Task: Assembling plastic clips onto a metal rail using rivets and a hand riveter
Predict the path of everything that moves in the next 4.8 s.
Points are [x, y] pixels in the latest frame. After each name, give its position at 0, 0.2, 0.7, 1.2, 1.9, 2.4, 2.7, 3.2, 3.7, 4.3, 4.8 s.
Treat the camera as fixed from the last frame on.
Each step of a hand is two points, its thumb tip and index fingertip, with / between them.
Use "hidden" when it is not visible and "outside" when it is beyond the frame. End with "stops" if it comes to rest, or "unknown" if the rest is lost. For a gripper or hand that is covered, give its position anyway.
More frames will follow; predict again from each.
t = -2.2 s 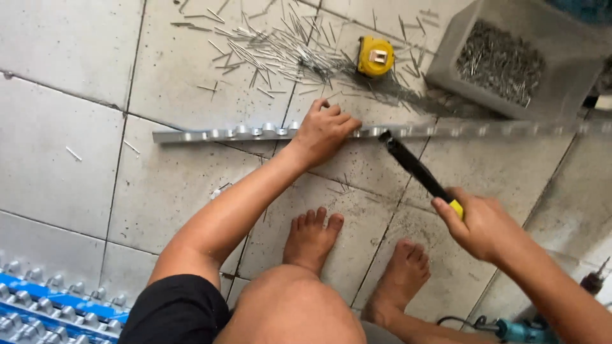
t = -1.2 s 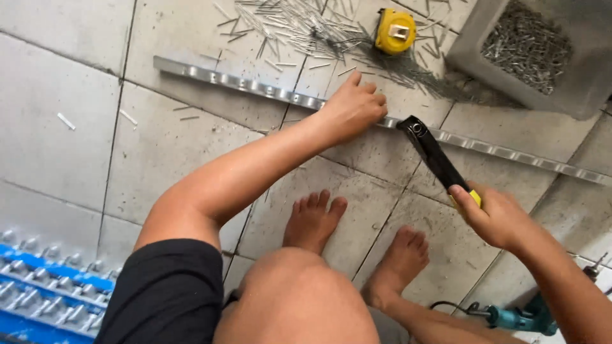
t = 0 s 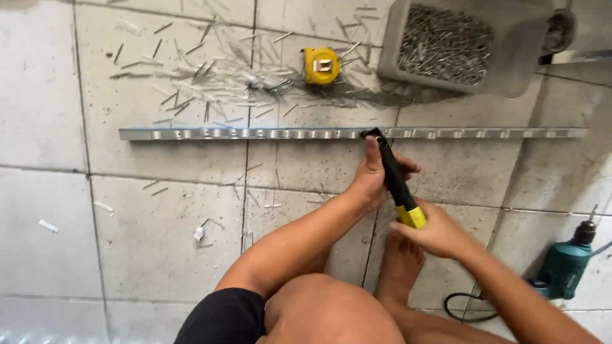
black hand riveter with yellow grips: [396, 179] [395, 175] [402, 170] [413, 183] [405, 201] [400, 211] [397, 170] [386, 174] [403, 169] [398, 170] [397, 163]
long metal rail with clips: [354, 134] [354, 134] [354, 134] [354, 134] [354, 134] [354, 134] [354, 134] [354, 134] [368, 133] [362, 134] [400, 129]
small metal rivet: hidden hidden hidden hidden hidden [424, 166] [358, 123] hidden hidden hidden hidden
left hand: [360, 136]/[408, 163] [365, 133]/[409, 162] [381, 141]/[406, 157] [416, 207]/[412, 168] [395, 225]/[389, 188] [386, 223]/[389, 197] [422, 180]/[415, 167] [346, 164]/[334, 138] [344, 162]/[332, 137] [343, 163]/[334, 135] [379, 117]/[411, 137]
right hand: [393, 230]/[404, 213] [392, 220]/[402, 213] [400, 208]/[407, 211] [462, 238]/[460, 243] [442, 107]/[438, 103] [433, 180]/[415, 150] [426, 220]/[407, 148] [385, 212]/[390, 215] [410, 197]/[428, 215] [406, 199]/[417, 215] [401, 208]/[414, 204]

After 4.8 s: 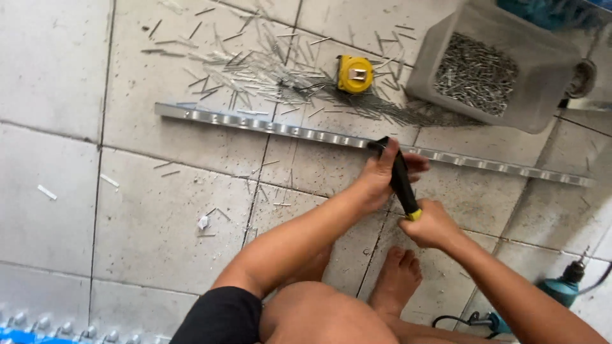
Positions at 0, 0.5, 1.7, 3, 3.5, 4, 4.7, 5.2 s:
black hand riveter with yellow grips: [402, 182] [394, 187] [420, 198] [396, 222] [411, 189] [409, 189] [412, 187] [408, 197]
long metal rail with clips: [373, 144] [373, 144] [373, 144] [373, 144] [373, 144] [394, 145] [405, 154] [421, 152]
left hand: [391, 135]/[418, 158] [370, 144]/[396, 169] [435, 191]/[428, 188] [376, 240]/[377, 216] [432, 170]/[422, 176] [358, 165]/[353, 141] [388, 180]/[382, 160] [398, 149]/[410, 175]
right hand: [400, 226]/[412, 224] [393, 230]/[402, 227] [411, 240]/[423, 238] [425, 179]/[419, 175] [412, 250]/[394, 209] [421, 211]/[408, 220] [407, 229]/[421, 228] [397, 241]/[408, 241]

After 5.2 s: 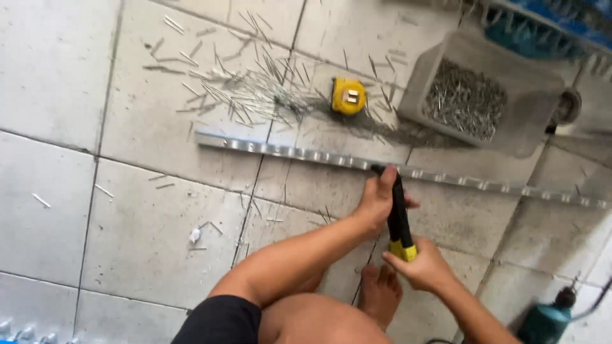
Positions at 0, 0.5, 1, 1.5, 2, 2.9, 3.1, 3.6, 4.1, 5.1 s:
black hand riveter with yellow grips: [399, 215] [403, 214] [399, 210] [402, 217] [394, 205] [374, 233] [379, 225] [383, 216] [392, 213] [399, 195]
long metal rail with clips: [406, 172] [406, 172] [406, 172] [406, 172] [419, 179] [429, 158] [438, 158] [415, 152] stops
left hand: [390, 167]/[401, 193] [397, 172]/[404, 192] [392, 167]/[404, 188] [388, 158]/[401, 186] [376, 160]/[396, 184] [373, 250]/[361, 231] [379, 241]/[363, 224] [378, 220]/[372, 210] [387, 225]/[393, 204] [433, 191]/[411, 194]
right hand: [388, 258]/[398, 259] [395, 254]/[402, 252] [392, 249]/[398, 248] [403, 265]/[407, 256] [384, 239]/[393, 236] [412, 161]/[413, 149] [422, 161]/[427, 150] [437, 88]/[436, 78] [442, 90]/[440, 80] [446, 242]/[434, 157]

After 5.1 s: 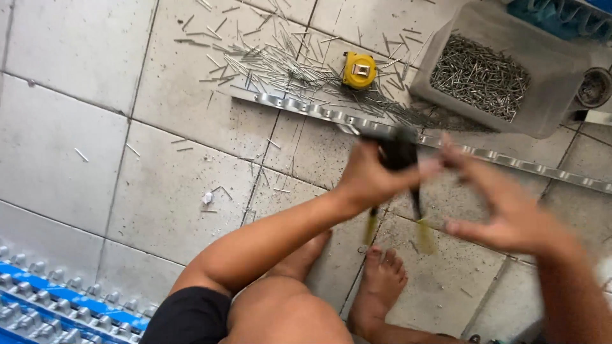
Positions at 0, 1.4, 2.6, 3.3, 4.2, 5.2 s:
black hand riveter with yellow grips: [399, 172] [436, 182] [419, 197] [421, 193] [378, 198] [394, 205]
long metal rail with clips: [426, 141] [428, 154] [441, 156] [441, 156] [447, 154] [444, 142]
left hand: [431, 168]/[411, 172] [364, 163]/[373, 136] [408, 150]/[426, 185] [410, 147]/[428, 180] [385, 232]/[360, 195] [383, 228]/[376, 195]
right hand: [447, 226]/[442, 142] [464, 207]/[468, 234] [428, 265]/[434, 232] [408, 234]/[416, 236] [414, 157]/[422, 122] [512, 113]/[508, 108]

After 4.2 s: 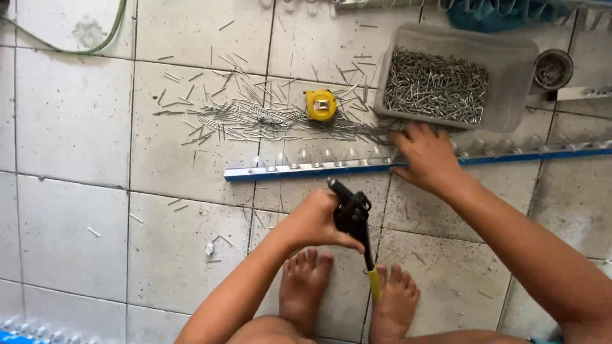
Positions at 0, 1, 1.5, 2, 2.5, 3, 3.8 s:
black hand riveter with yellow grips: [355, 225] [379, 224] [383, 245] [383, 244] [390, 193] [388, 189] [383, 182]
long metal rail with clips: [426, 161] [419, 151] [419, 151] [419, 151] [419, 151] [415, 160] [410, 150]
left hand: [366, 257]/[340, 223] [373, 249]/[360, 217] [365, 260]/[370, 233] [375, 259]/[371, 234] [357, 182]/[349, 166] [350, 185]/[347, 168] [350, 153]/[382, 168]
right hand: [395, 171]/[394, 137] [464, 117]/[459, 114] [397, 206]/[390, 202] [401, 221]/[393, 211] [404, 210]/[395, 207] [394, 201]/[404, 220] [394, 223]/[405, 226]

